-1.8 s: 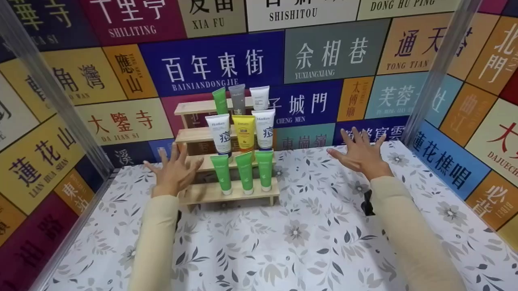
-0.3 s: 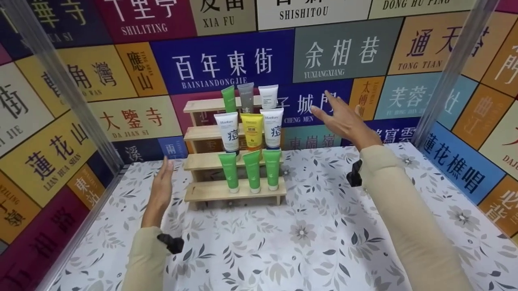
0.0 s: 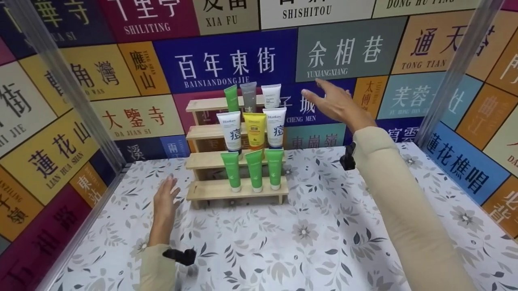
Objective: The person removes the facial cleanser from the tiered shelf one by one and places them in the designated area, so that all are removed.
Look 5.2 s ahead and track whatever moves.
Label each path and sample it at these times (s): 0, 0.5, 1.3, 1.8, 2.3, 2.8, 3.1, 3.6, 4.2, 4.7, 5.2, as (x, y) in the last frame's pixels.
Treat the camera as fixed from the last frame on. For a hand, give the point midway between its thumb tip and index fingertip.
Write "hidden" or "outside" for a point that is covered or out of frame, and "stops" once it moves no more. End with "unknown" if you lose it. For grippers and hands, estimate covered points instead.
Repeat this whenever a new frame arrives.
white and dark green tube: (272, 97) (272, 97) (272, 98) (281, 90) (298, 91) (307, 114) (308, 128) (307, 150) (303, 168) (304, 173) (302, 177)
left hand: (176, 172) (187, 190) (195, 193) stops
right hand: (317, 83) (303, 76) (281, 87) (291, 78) (308, 72) (317, 93) (317, 107) (318, 129) (314, 148) (314, 154) (316, 152)

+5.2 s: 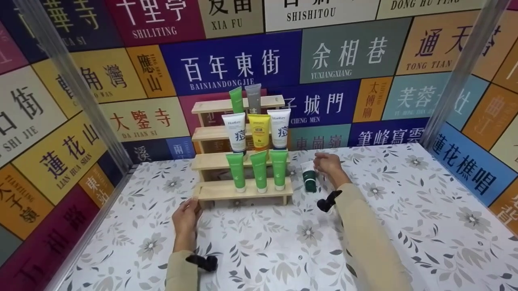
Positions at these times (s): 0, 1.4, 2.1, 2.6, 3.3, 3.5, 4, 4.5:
gray tube with white cap: (253, 99) (253, 99) (253, 99) (253, 100) (252, 96) (257, 90) (281, 84) (306, 98)
right hand: (320, 153) (288, 81) (269, 80) (263, 85) (261, 79) (266, 71) (291, 63) (317, 74)

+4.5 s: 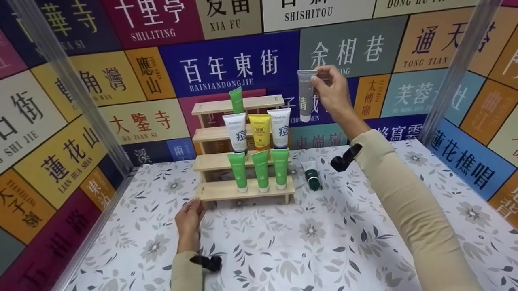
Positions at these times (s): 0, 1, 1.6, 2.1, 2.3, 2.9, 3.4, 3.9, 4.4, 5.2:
gray tube with white cap: (306, 96) (324, 135) (328, 154) (329, 170) (329, 172) stops
right hand: (317, 72) (335, 111) (337, 132) (339, 146) (338, 151) (334, 156) (333, 163) (334, 160) (322, 126) (287, 78)

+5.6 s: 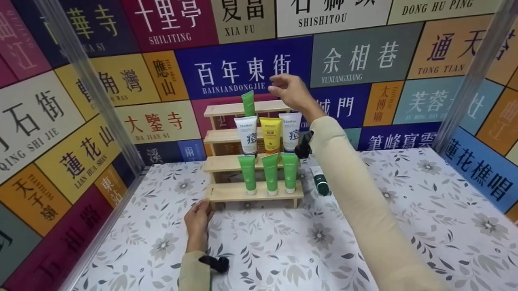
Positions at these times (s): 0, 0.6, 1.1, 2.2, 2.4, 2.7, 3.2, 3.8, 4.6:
light green tube: (248, 104) (248, 104) (249, 105) (272, 87) (286, 85) (304, 86) (341, 103) (360, 137) (357, 172)
right hand: (276, 81) (259, 86) (257, 90) (286, 68) (299, 66) (319, 66) (353, 80) (371, 114) (367, 150)

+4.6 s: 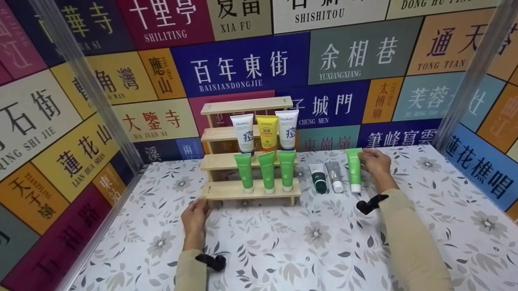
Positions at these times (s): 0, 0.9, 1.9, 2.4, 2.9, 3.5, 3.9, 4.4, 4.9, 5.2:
light green tube: (355, 170) (353, 181) (350, 176) stops
white tube with blue cap: (287, 129) (287, 129) (287, 129) (287, 129) (287, 129) (287, 129) (285, 131) (290, 131) (329, 132) (351, 133)
right hand: (365, 147) (361, 164) (357, 167) (346, 156) (317, 132) (301, 124) (297, 125) (302, 126) (338, 125) (359, 126)

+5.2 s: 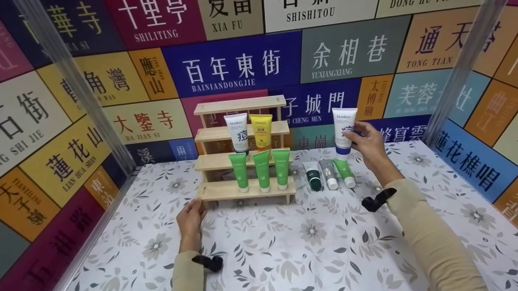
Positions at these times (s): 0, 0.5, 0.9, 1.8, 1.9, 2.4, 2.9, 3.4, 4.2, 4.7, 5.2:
white tube with blue cap: (344, 130) (365, 147) (366, 163) (360, 173) (361, 173) (361, 173) (358, 170) stops
right hand: (351, 123) (373, 135) (373, 150) (368, 161) (368, 162) (369, 167) (366, 164) (348, 143) (300, 119) (283, 116) (273, 120)

